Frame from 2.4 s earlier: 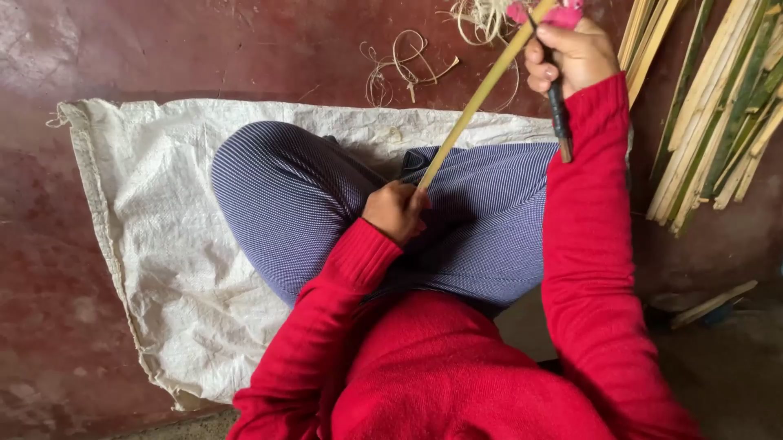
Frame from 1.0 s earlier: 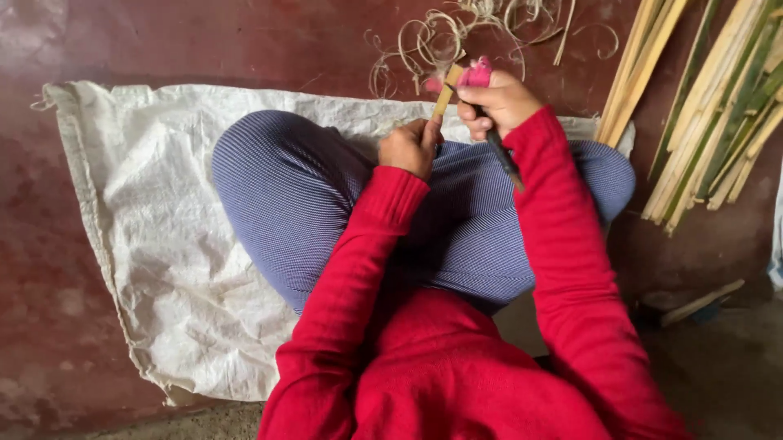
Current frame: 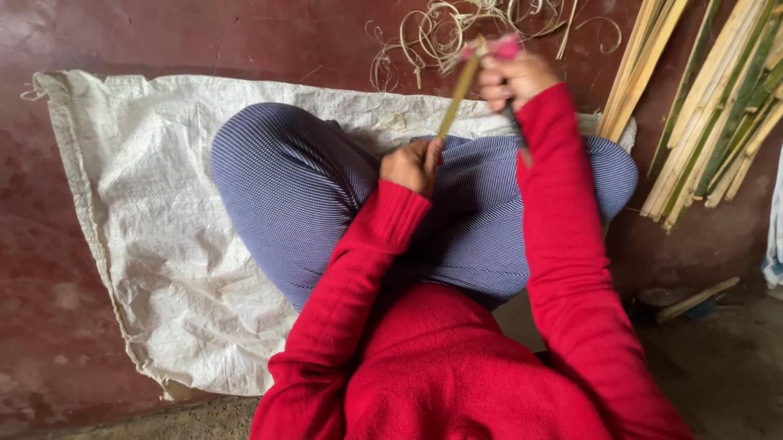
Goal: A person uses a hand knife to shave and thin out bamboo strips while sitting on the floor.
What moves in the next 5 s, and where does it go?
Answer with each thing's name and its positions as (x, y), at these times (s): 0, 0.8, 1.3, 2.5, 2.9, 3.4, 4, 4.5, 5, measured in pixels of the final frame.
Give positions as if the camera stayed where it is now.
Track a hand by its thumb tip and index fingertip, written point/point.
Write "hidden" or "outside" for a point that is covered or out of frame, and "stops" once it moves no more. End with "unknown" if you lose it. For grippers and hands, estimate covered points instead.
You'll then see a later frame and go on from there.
long thin bamboo strip: (455, 104) (457, 98) (465, 90) (441, 98) (449, 115) (427, 91) (484, 81) (481, 61) (567, 200)
dark-handled knife: (513, 120) (516, 116) (517, 119) (493, 132) (551, 92) (550, 95) (549, 100) (571, 124) (623, 156)
left hand: (439, 141)/(435, 163) (435, 144)/(437, 163) (453, 131)/(435, 134) (435, 113)/(437, 134) (438, 138)/(438, 155) (420, 118)/(426, 136) (437, 147)/(429, 160) (422, 127)/(428, 146) (500, 223)/(521, 211)
right hand: (487, 55)/(472, 53) (495, 58)/(492, 45) (499, 54)/(489, 28) (461, 79)/(456, 77) (540, 16)/(552, 41) (543, 19)/outside (543, 32)/(527, 16) (624, 105)/(624, 76) (746, 87)/(715, 72)

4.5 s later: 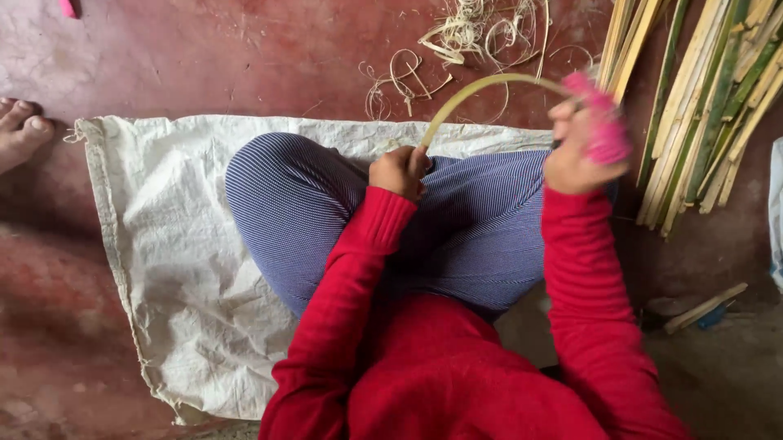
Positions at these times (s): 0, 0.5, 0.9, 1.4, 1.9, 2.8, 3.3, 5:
long thin bamboo strip: (471, 88) (551, 211) (455, 92) (357, 185) (500, 76) (448, 79) (444, 83) (445, 102)
dark-handled knife: (557, 142) (604, 169) (532, 232) (471, 239) (499, 169) (476, 177) (474, 179) (494, 132)
left hand: (421, 149)/(427, 167) (488, 233)/(506, 220) (468, 126)/(471, 116) (392, 163)/(390, 165) (441, 152)/(405, 106) (425, 140)/(432, 127) (427, 144)/(429, 151) (428, 143)/(426, 162)
right hand: (604, 123)/(601, 97) (709, 103)/(679, 90) (512, 190)/(499, 189) (482, 147)/(468, 189) (494, 95)/(494, 126) (441, 136)/(439, 126) (435, 137)/(434, 133) (466, 79)/(464, 72)

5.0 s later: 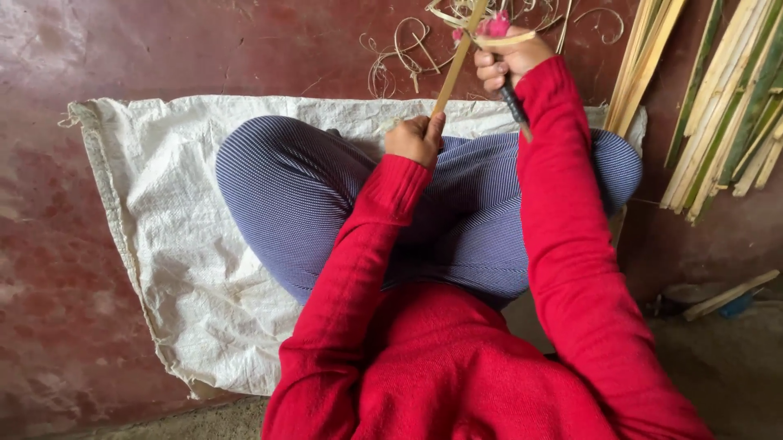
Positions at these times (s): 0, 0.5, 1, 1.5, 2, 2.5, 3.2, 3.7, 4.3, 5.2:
long thin bamboo strip: (455, 67) (465, 49) (445, 24) (442, 24) (450, 39) (454, 43) (451, 48) (439, 43) (445, 46) (448, 53)
dark-handled knife: (510, 98) (508, 101) (505, 104) (502, 108) (481, 131) (486, 126) (485, 136) (478, 133) stops
left hand: (437, 113)/(437, 134) (439, 116)/(438, 147) (432, 69)/(435, 88) (422, 71)/(440, 67) (427, 89)/(431, 94) (435, 91)/(434, 101) (433, 99)/(437, 93) (419, 99)/(428, 88) (430, 93)/(425, 104) (429, 98)/(431, 105)

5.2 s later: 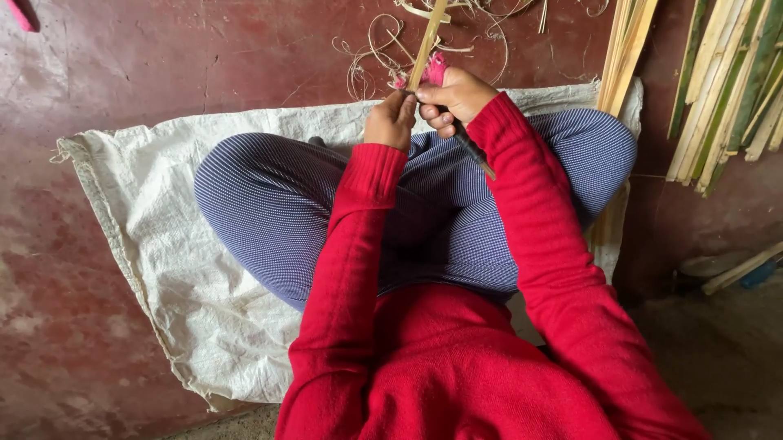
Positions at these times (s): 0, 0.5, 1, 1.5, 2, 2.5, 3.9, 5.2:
dark-handled knife: (462, 136) (473, 120) (488, 108) (459, 144) (459, 143) (466, 139) (465, 140) (465, 125)
left hand: (410, 98)/(414, 105) (415, 92)/(411, 127) (413, 104)/(427, 108) (403, 108)/(415, 97) (404, 110)/(414, 94) (415, 101)/(415, 104) (414, 106)/(413, 121) (412, 99)/(414, 130)
right hand: (420, 90)/(416, 88) (433, 69)/(430, 74) (452, 44)/(445, 37) (416, 99)/(411, 95) (415, 99)/(417, 104) (422, 93)/(424, 97) (426, 95)/(425, 97) (430, 78)/(422, 76)

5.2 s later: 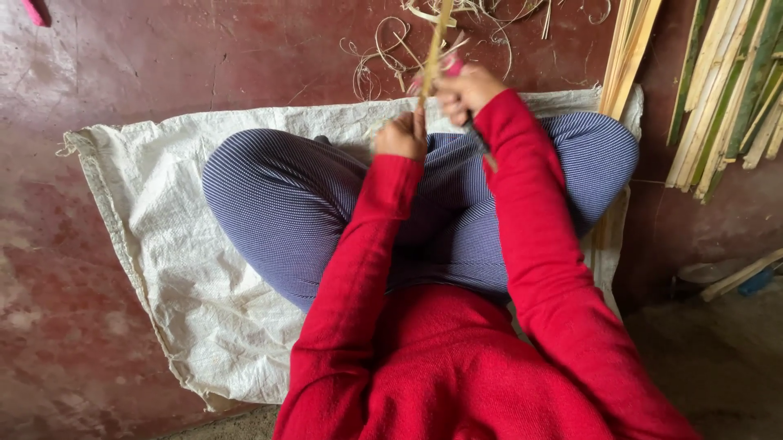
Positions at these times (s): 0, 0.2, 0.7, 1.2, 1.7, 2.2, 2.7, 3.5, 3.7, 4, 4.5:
long thin bamboo strip: (432, 61) (439, 56) (449, 78) (427, 41) (423, 61) (418, 81) (418, 74) (384, 33) (385, 26) (402, 14) (429, 8)
dark-handled knife: (471, 130) (482, 113) (509, 84) (472, 120) (472, 114) (477, 103) (513, 64) outside outside (530, 34) (476, 103)
left hand: (420, 102)/(421, 133) (423, 102)/(421, 124) (423, 131)/(421, 144) (402, 96)/(406, 94) (405, 112)/(405, 117) (407, 126)/(405, 135) (403, 131)/(405, 142) (380, 90)/(389, 91) (383, 85)/(391, 90) (392, 86)/(398, 94) (412, 85)/(402, 91)
right hand: (438, 83)/(430, 80) (454, 55)/(449, 48) (490, 14)/(491, 17) (436, 62)/(424, 62) (437, 61)/(435, 58) (443, 52)/(439, 57) outside outside outside outside (442, 46)/(437, 36)

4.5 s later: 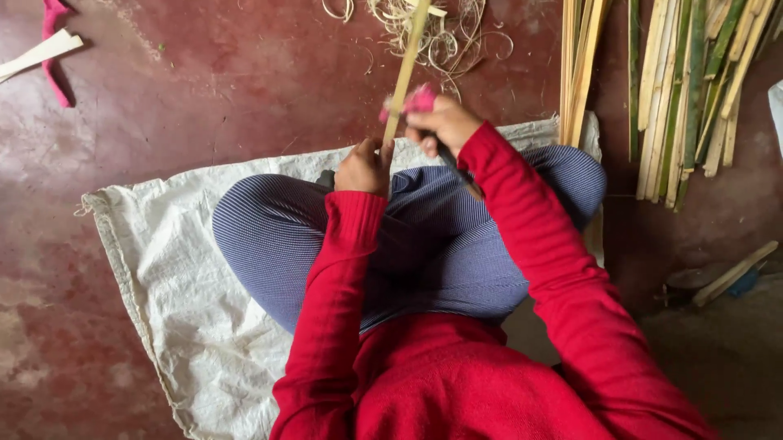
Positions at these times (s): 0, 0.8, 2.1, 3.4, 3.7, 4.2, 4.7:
long thin bamboo strip: (401, 88) (407, 93) (411, 129) (399, 146) (400, 148) (405, 152) (408, 133)
dark-handled knife: (448, 159) (439, 172) (455, 154) (450, 161) (450, 161) (459, 157) (452, 174)
left hand: (392, 148)/(384, 154) (391, 157)/(389, 172) (395, 192)/(388, 206) (393, 178)/(397, 191) (393, 180)/(397, 194) (396, 187)/(398, 202) (403, 158)/(401, 165)
right hand: (414, 117)/(409, 109) (405, 144)/(408, 148) (423, 120)/(413, 111) (414, 130)/(416, 127) (415, 131)/(414, 128) (423, 127)/(422, 125) (417, 132)/(420, 128)

